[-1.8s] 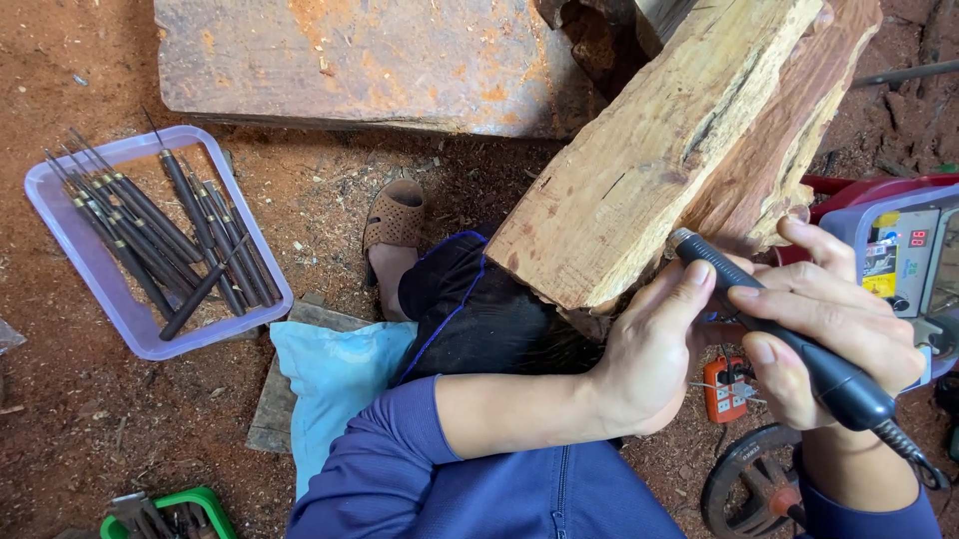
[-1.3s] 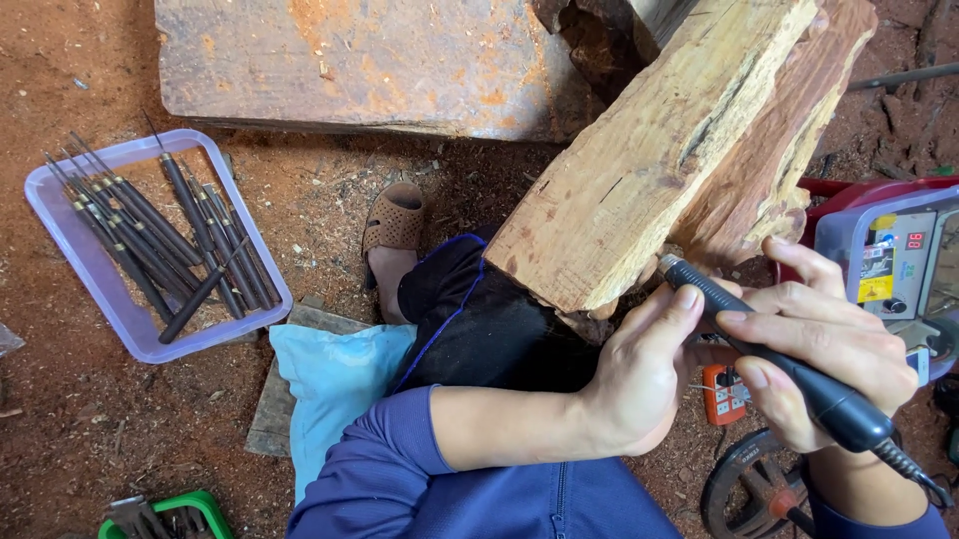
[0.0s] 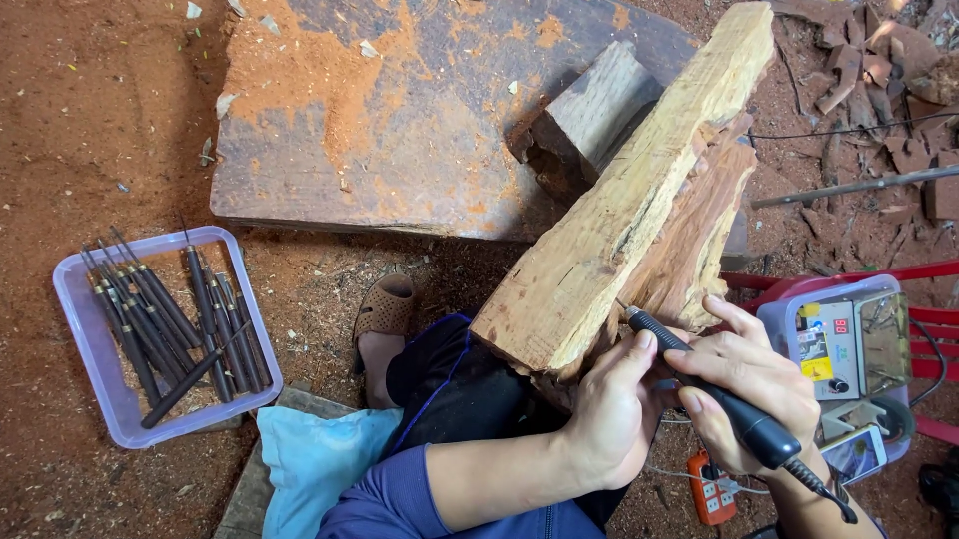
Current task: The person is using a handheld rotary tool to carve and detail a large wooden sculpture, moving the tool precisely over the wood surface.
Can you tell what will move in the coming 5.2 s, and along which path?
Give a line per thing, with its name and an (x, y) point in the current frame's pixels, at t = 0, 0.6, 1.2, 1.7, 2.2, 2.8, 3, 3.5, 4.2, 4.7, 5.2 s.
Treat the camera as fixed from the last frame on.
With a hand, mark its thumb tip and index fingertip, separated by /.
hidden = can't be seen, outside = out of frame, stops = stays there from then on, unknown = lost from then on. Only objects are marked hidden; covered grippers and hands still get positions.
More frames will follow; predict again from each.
black handheld rotary tool: (710, 385) (709, 381) (711, 378) (712, 383) (702, 388) (700, 383) (698, 371) (699, 373) (697, 380) (702, 372) (723, 438)
left hand: (650, 335)/(682, 329) (643, 332)/(678, 326) (648, 330)/(681, 321) (650, 333)/(682, 322) (636, 341)/(669, 330) (633, 339)/(664, 324) (637, 323)/(664, 316) (638, 325)/(666, 315) (632, 335)/(662, 328) (636, 326)/(663, 320) (655, 387)/(677, 385)
right hand: (688, 395)/(670, 360) (687, 390)/(666, 355) (692, 387)/(674, 353) (690, 391)/(677, 356) (681, 400)/(660, 363) (673, 391)/(654, 359) (671, 376)/(654, 346) (673, 381)/(658, 348) (675, 392)/(654, 356) (681, 379)/(663, 346) (713, 463)/(697, 416)

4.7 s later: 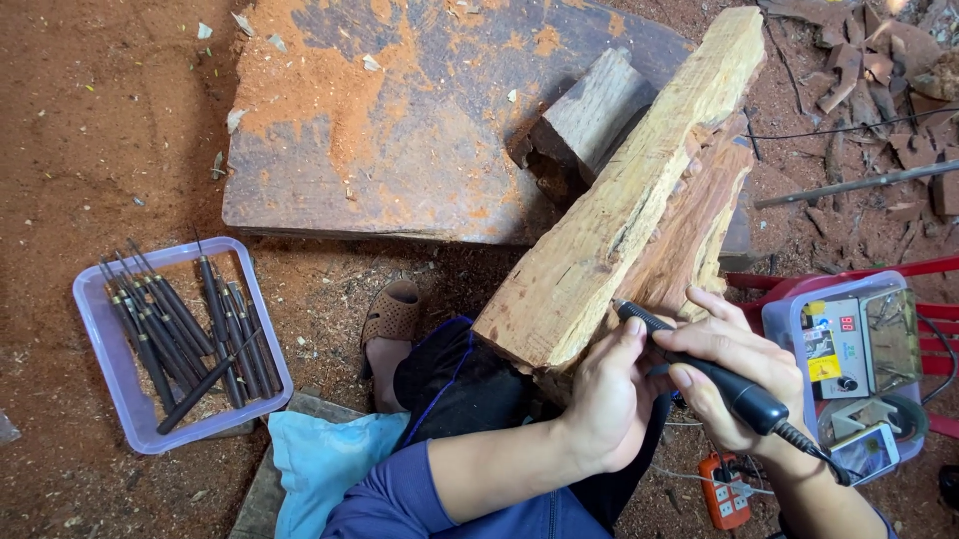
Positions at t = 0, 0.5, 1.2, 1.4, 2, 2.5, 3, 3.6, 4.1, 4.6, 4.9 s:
black handheld rotary tool: (700, 367) (721, 431) (699, 426) (706, 454) (687, 432) (677, 423) (673, 421) (684, 419) (680, 415) stops
left hand: (635, 324)/(662, 317) (655, 383)/(676, 380) (627, 384)/(649, 382) (639, 404)/(656, 382) (632, 395)/(648, 382) (616, 385)/(617, 350) (611, 382)/(612, 348) (618, 386)/(634, 369) (616, 376)/(622, 351) (617, 370)/(635, 360) (615, 373)/(631, 361)
right hand: (677, 372)/(660, 341) (711, 454)/(695, 409) (689, 448)/(666, 405) (708, 490)/(686, 440) (673, 441)/(653, 407) (661, 428)/(643, 399) (655, 421)/(640, 392) (663, 415)/(649, 390) (662, 408)/(648, 380) stops

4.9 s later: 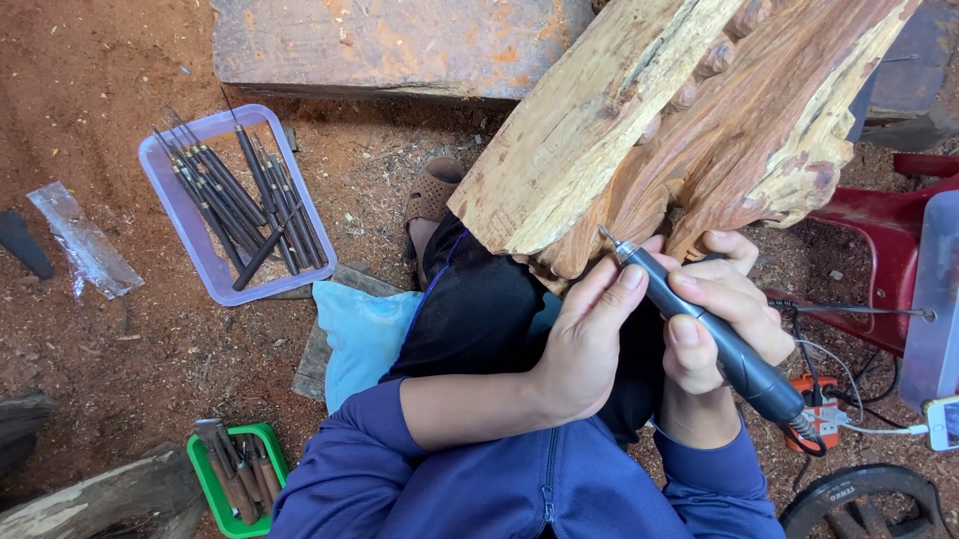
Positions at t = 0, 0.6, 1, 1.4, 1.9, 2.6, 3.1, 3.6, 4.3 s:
black handheld rotary tool: (707, 329) (723, 336) (720, 331) (735, 332) (730, 320) (719, 341) (722, 357) (666, 376) (641, 390)
left hand: (637, 272)/(667, 259) (641, 293)/(657, 249) (644, 276)/(669, 255) (651, 284)/(670, 254) (653, 261)/(683, 243) (644, 296)/(669, 270) (659, 312)/(679, 270) (633, 316)/(664, 313) (611, 332)/(636, 330)
right hand: (681, 318)/(676, 281) (694, 330)/(688, 297) (689, 319)/(691, 282) (701, 318)/(698, 277) (697, 303)/(701, 261) (697, 340)/(690, 299) (706, 375)/(694, 315) (643, 403)/(657, 330) (608, 457)/(669, 378)

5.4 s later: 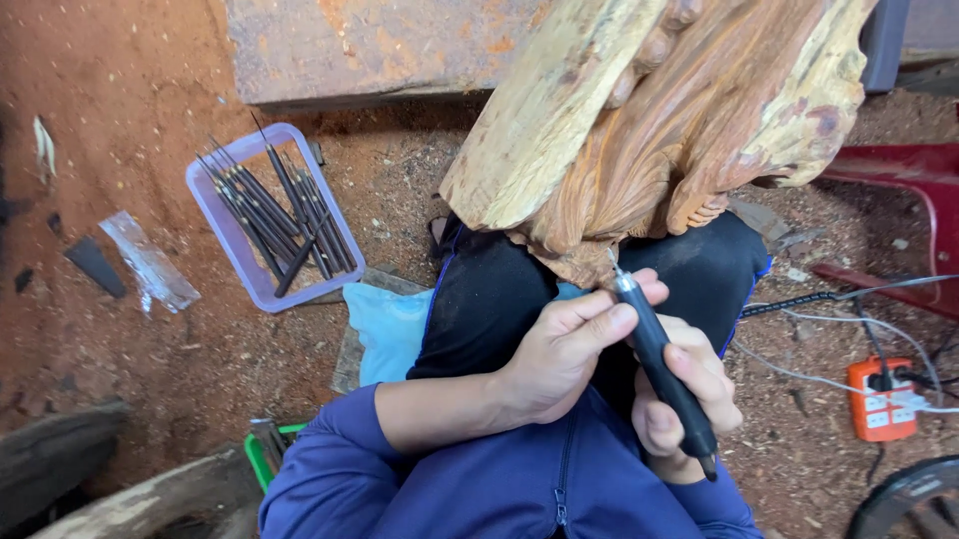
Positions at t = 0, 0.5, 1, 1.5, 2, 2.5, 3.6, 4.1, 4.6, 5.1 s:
black handheld rotary tool: (664, 364) (719, 389) (860, 404) (855, 405) (836, 366) (712, 321) (694, 231) (694, 224) (691, 212) (696, 213)
large carved wooden sculpture: (659, 97) (659, 97) (674, 60) (689, 12) outside (653, 24) stops
left hand: (629, 318)/(658, 295) (598, 338)/(618, 325) (481, 227)/(456, 125) (498, 147)/(464, 62) (464, 162)/(423, 55) (624, 311)/(641, 271) (628, 232)/(670, 196) (628, 233)/(667, 200) (636, 239)/(660, 252) (646, 248)/(671, 229)
right hand: (661, 412)/(675, 357) (715, 414)/(734, 372) (871, 421)/(893, 369) (843, 428)/(865, 350) (839, 369)/(893, 311) (709, 336)/(704, 282) (747, 257)/(712, 208) (757, 241)/(714, 202) (767, 221)/(716, 183) (769, 221)/(716, 187)

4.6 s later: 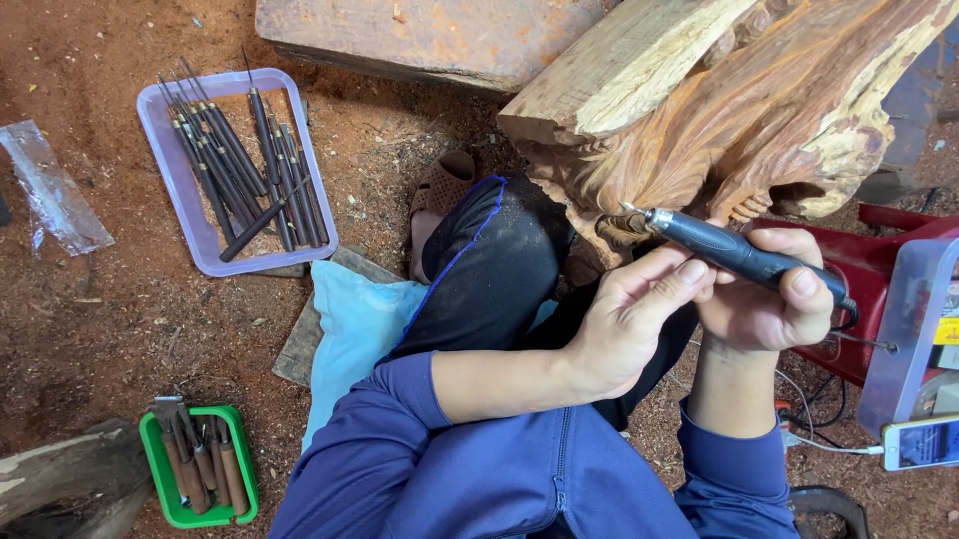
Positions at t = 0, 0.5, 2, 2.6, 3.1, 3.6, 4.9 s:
black handheld rotary tool: (740, 256) (738, 258) (682, 325) (706, 310) (704, 323) (688, 316) (694, 321)
left hand: (696, 271)/(712, 287) (696, 281)/(720, 268) (628, 263)/(666, 260) (640, 253)/(679, 250) (656, 259)/(691, 255) (638, 255)/(676, 257) (653, 256)/(694, 259)
right hand: (793, 276)/(760, 235) (791, 276)/(754, 238) (656, 329)/(654, 293) (678, 305)/(673, 270) (674, 318)/(675, 286) (653, 307)/(652, 278) (656, 313)/(668, 284)

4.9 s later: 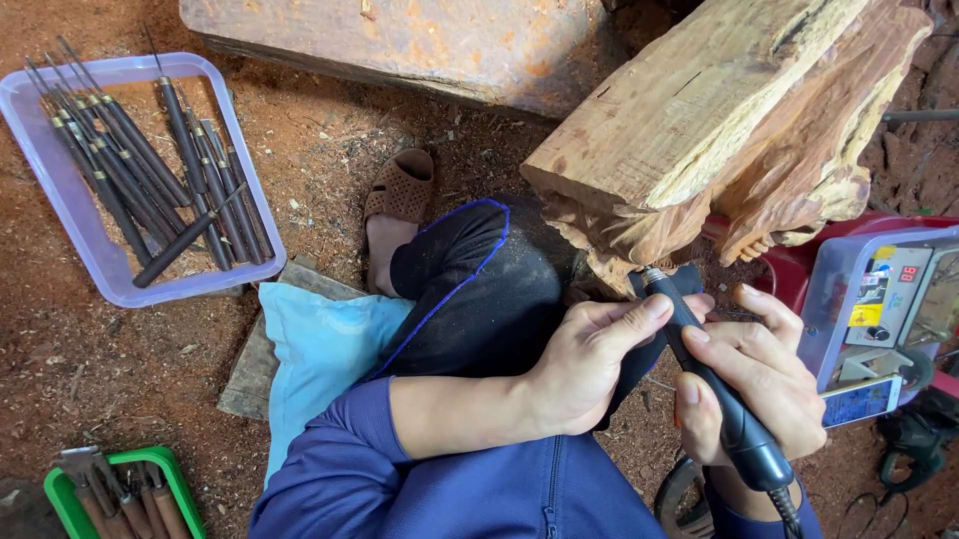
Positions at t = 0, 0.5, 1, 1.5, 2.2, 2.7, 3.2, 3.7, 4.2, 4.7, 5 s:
black handheld rotary tool: (715, 377) (716, 379) (731, 372) (743, 375) (729, 363) (743, 365) (764, 368) (757, 375) (724, 363) stops
left hand: (665, 306)/(701, 307) (659, 307)/(694, 305) (671, 303)/(707, 301) (685, 303)/(716, 294) (663, 306)/(696, 304) (674, 302)/(708, 301) (694, 303)/(726, 298) (706, 335)/(731, 319) (654, 308)/(681, 300) (651, 305)/(682, 297) (657, 304)/(690, 300)
right hand: (687, 378)/(689, 342) (694, 384)/(687, 344) (708, 374)/(704, 335) (723, 374)/(717, 334) (711, 369)/(700, 323) (723, 364)/(711, 326) (745, 365)/(737, 324) (762, 400)/(753, 356) (710, 370)/(697, 331) (709, 365)/(695, 329) (719, 364)/(701, 330)

